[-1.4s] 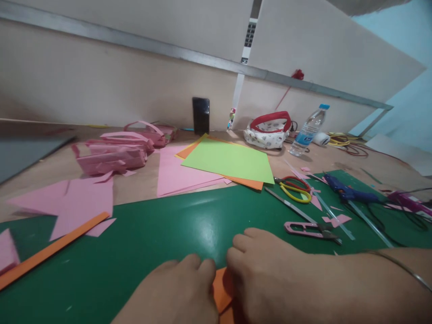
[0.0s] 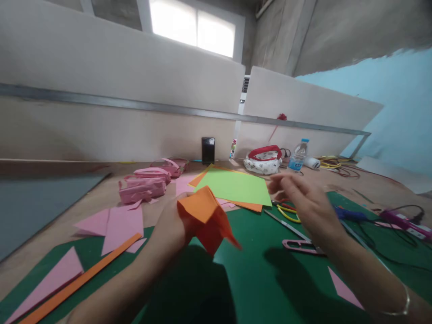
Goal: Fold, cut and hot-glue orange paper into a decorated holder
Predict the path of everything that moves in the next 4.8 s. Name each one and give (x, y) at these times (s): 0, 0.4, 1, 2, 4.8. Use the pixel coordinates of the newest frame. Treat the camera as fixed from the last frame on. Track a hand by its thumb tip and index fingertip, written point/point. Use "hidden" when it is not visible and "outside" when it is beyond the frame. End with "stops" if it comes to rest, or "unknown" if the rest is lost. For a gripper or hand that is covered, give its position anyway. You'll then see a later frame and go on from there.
folded orange paper holder: hidden (223, 204) (237, 209) (233, 210) (243, 241)
blue hot glue gun: (350, 214) (350, 214) (350, 214) (350, 214) (311, 250)
right hand: (278, 186)/(268, 182) (227, 224)/(243, 193) (246, 208)/(244, 199) (244, 226)/(242, 209) (267, 270)/(263, 257)

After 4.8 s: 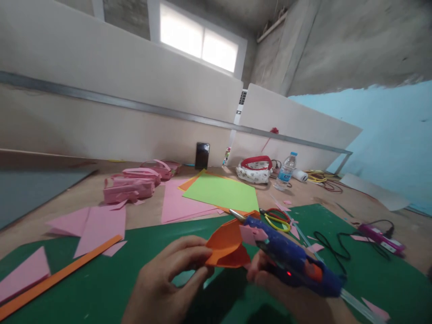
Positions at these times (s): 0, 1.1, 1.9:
folded orange paper holder: (227, 246) (223, 241) (230, 237)
blue hot glue gun: (290, 257) (293, 245) (283, 231)
left hand: (209, 267)/(214, 261) (209, 255)/(209, 260) (199, 275)/(210, 268)
right hand: (249, 278)/(246, 265) (265, 253)/(264, 237) (280, 259)/(271, 236)

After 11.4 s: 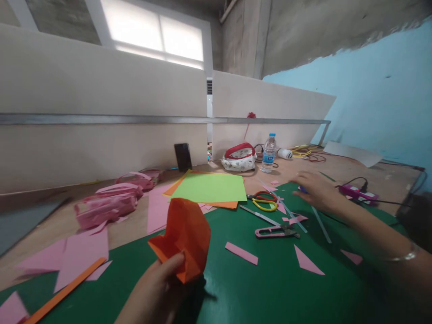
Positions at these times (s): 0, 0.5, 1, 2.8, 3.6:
folded orange paper holder: (184, 238) (189, 208) (200, 195) (207, 228) (202, 224)
blue hot glue gun: (304, 190) (304, 190) (304, 190) (308, 193) (251, 233)
left hand: (195, 257)/(196, 243) (195, 219)/(199, 214) (194, 225)/(182, 207) (186, 256)/(194, 231) (180, 252)/(192, 230)
right hand: (293, 192)/(286, 187) (204, 241)/(204, 232) (220, 218)/(213, 216) (322, 198)/(308, 192) (263, 250)/(256, 256)

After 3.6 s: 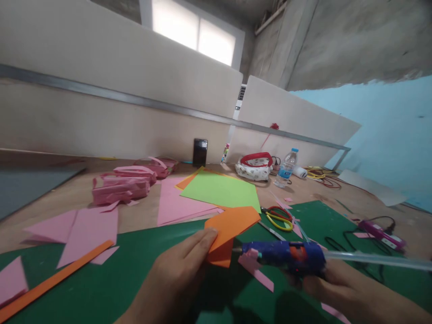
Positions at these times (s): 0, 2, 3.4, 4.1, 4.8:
folded orange paper holder: (226, 231) (242, 230) (239, 258) (247, 244) (243, 244)
blue hot glue gun: (287, 257) (354, 228) stops
left hand: (200, 258)/(217, 235) (234, 262)/(233, 249) unknown
right hand: (299, 281)/(286, 285) (259, 263)/(251, 230) (253, 267)/(249, 264) (255, 258)/(248, 244) (252, 246)/(247, 247)

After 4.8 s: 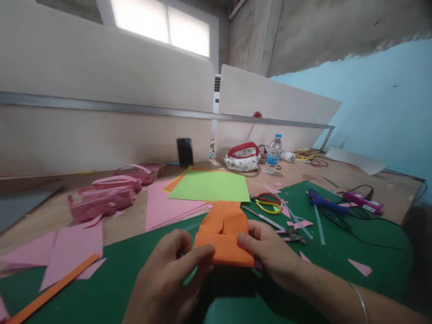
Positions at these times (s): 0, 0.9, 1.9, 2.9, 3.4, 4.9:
folded orange paper holder: (225, 235) (224, 244) (214, 238) (218, 221) (220, 213) (222, 214)
left hand: (211, 264)/(213, 251) (212, 269)/(221, 274) (210, 275)/(221, 276) (203, 249)/(193, 230) (201, 245)/(194, 240) (202, 250)/(202, 248)
right hand: (232, 235)/(230, 236) (229, 248)/(225, 250) (233, 271)/(239, 273) (246, 237)/(255, 239) (247, 233)/(256, 232) (254, 230)/(254, 235)

